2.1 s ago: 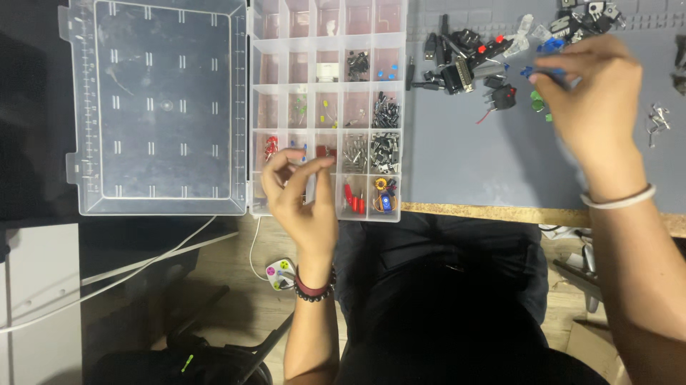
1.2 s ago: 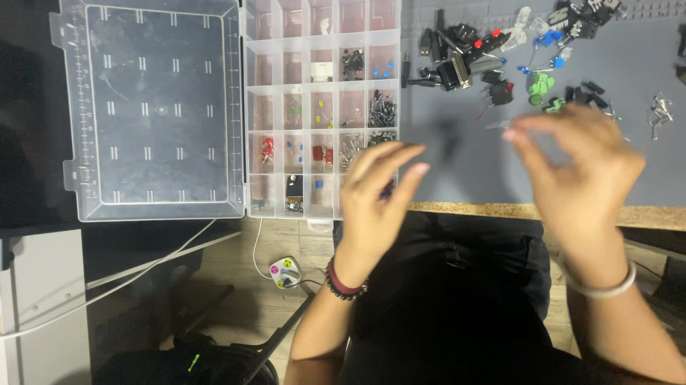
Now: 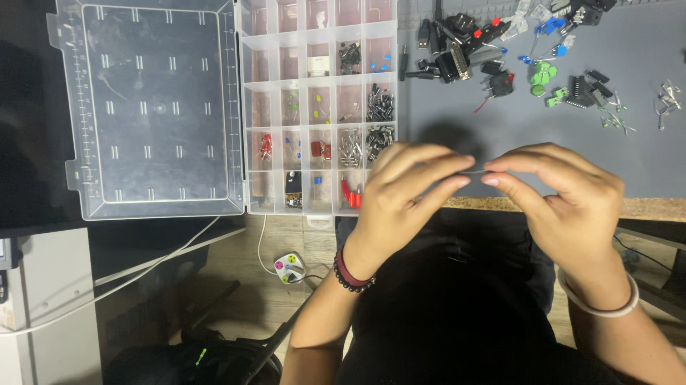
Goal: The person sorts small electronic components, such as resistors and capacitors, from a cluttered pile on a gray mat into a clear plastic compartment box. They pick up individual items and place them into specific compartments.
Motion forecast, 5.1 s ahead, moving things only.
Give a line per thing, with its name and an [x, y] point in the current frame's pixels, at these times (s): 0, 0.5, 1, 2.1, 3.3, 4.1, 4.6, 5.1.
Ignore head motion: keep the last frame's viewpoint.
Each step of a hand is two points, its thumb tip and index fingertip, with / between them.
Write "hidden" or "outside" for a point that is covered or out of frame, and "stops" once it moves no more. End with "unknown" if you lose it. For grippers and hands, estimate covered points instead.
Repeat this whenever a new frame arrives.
blue LED with wire legs: [485, 171] [476, 176] [488, 170] [479, 175] [479, 176] [475, 192] [480, 185] [476, 193]
left hand: [463, 180]/[469, 162] [460, 178]/[465, 171] [465, 177]/[468, 168] [462, 171]/[462, 169] [469, 177]/[469, 177] [454, 189]/[468, 188] [460, 186]/[461, 186] [462, 191]/[464, 193]
right hand: [485, 174]/[489, 170] [475, 177]/[480, 177] [475, 174]/[487, 161] [487, 173]/[489, 175] [478, 176]/[486, 173] [482, 186]/[480, 190] [471, 185]/[483, 179] [478, 183]/[487, 187]

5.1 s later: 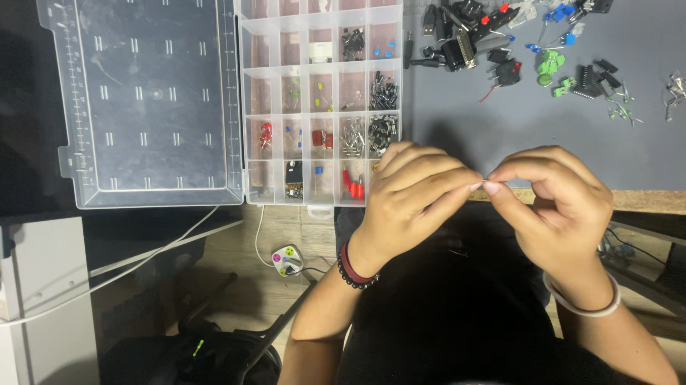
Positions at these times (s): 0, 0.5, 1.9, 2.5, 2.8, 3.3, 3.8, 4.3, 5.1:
blue LED with wire legs: [486, 182] [495, 176] [482, 178] [286, 122] [290, 130] [292, 133] stops
blue LED with wire legs: [511, 37] [511, 37] [511, 37] [511, 37] [511, 37] [511, 37] [516, 31] [527, 80] [478, 137]
left hand: [471, 180]/[473, 182] [467, 181]/[468, 167] [480, 187]/[483, 170] [287, 123]/[280, 112] [285, 131]/[286, 131] [333, 138]/[332, 134] [399, 159]/[403, 153] [425, 153]/[424, 133] [465, 151]/[466, 147]
right hand: [486, 173]/[496, 177] [497, 174]/[502, 174] [480, 183]/[476, 185] [514, 161]/[513, 165] [544, 149]/[543, 156] [594, 75]/[605, 73] [516, 38]/[515, 27] [531, 91]/[523, 93] [473, 151]/[476, 139]

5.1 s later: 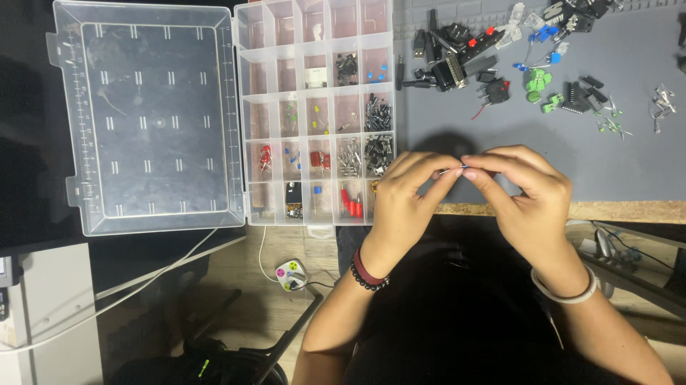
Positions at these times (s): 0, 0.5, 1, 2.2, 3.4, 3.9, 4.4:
blue LED with wire legs: [461, 168] [467, 172] [473, 170] [475, 173] [484, 170] [474, 175] [488, 158]
left hand: [457, 171]/[458, 167] [453, 171]/[461, 172] [462, 178]/[466, 168] [463, 174]/[463, 168] [455, 177]/[458, 162] [460, 183]/[462, 179] [471, 186]/[471, 182]
right hand: [464, 170]/[467, 159] [472, 168]/[471, 168] [476, 167]/[474, 165] [473, 172]/[478, 170] [492, 166]/[493, 172] [475, 178]/[473, 165] [481, 166]/[480, 164]

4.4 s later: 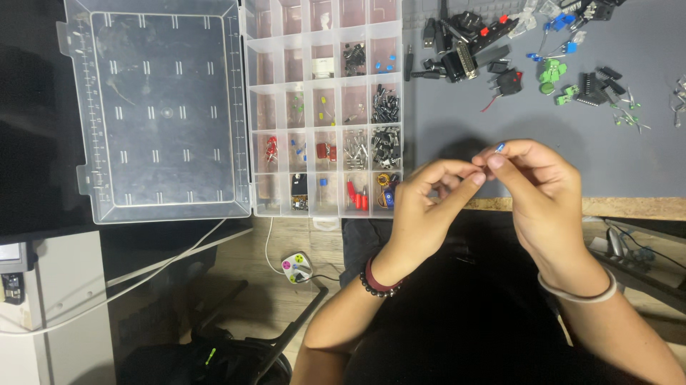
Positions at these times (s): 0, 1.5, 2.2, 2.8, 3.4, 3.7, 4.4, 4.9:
blue LED with wire legs: [498, 149] [478, 178] [471, 181] [478, 185] [479, 189] [456, 197] [297, 155] [299, 152]
left hand: [480, 178]/[479, 175] [465, 184]/[470, 177] [462, 185]/[471, 176] [466, 191]/[474, 177] [465, 193]/[473, 182] [441, 203]/[451, 195] [296, 164]/[293, 158] [290, 161]/[285, 152]
right hand: [490, 158]/[490, 156] [479, 177]/[484, 177] [484, 182]/[484, 180] [479, 189]/[485, 179] [483, 181]/[487, 185] [469, 198]/[462, 198] [521, 148]/[528, 149] [545, 132]/[553, 136]

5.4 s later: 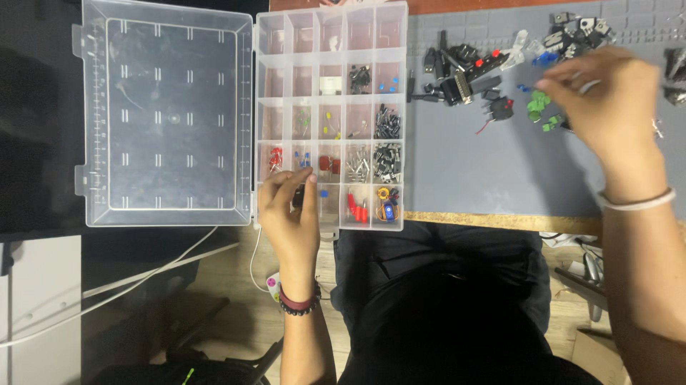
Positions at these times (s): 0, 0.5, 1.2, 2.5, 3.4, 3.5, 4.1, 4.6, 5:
blue LED with wire legs: [521, 87] [527, 82] [484, 168] [493, 177] [476, 178] [478, 178] [476, 180] [481, 181] [482, 182]
left hand: [312, 179]/[310, 170] [333, 177]/[334, 165] [477, 172]/[481, 160] [473, 185]/[476, 178] [476, 188]/[468, 175] [479, 187]/[471, 175] [472, 184]/[468, 176] [480, 189]/[480, 169] [469, 185]/[468, 181]
right hand: [540, 82]/[546, 77] [529, 84]/[531, 79] [480, 174]/[478, 166] [494, 176]/[498, 180] [492, 178]/[478, 176] [487, 178]/[477, 175] [473, 181]/[474, 181] [470, 179]/[474, 178] [476, 189]/[486, 177]

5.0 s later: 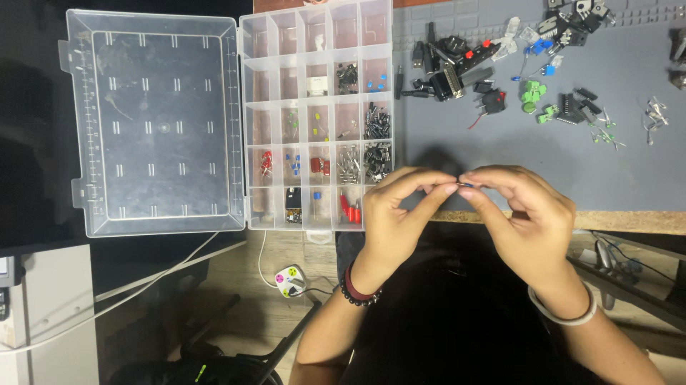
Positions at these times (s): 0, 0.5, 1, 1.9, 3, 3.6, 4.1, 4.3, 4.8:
left hand: [453, 186]/[452, 183] [450, 193]/[458, 186] [448, 189]/[465, 186] [450, 193]/[458, 188] stops
right hand: [462, 189]/[471, 178] [469, 190]/[470, 188] [477, 186]/[476, 186] [467, 193]/[471, 193] [464, 186]/[466, 183] [476, 187]/[468, 185] [467, 184]/[468, 184] [468, 185]/[467, 190] [465, 196]/[469, 181]

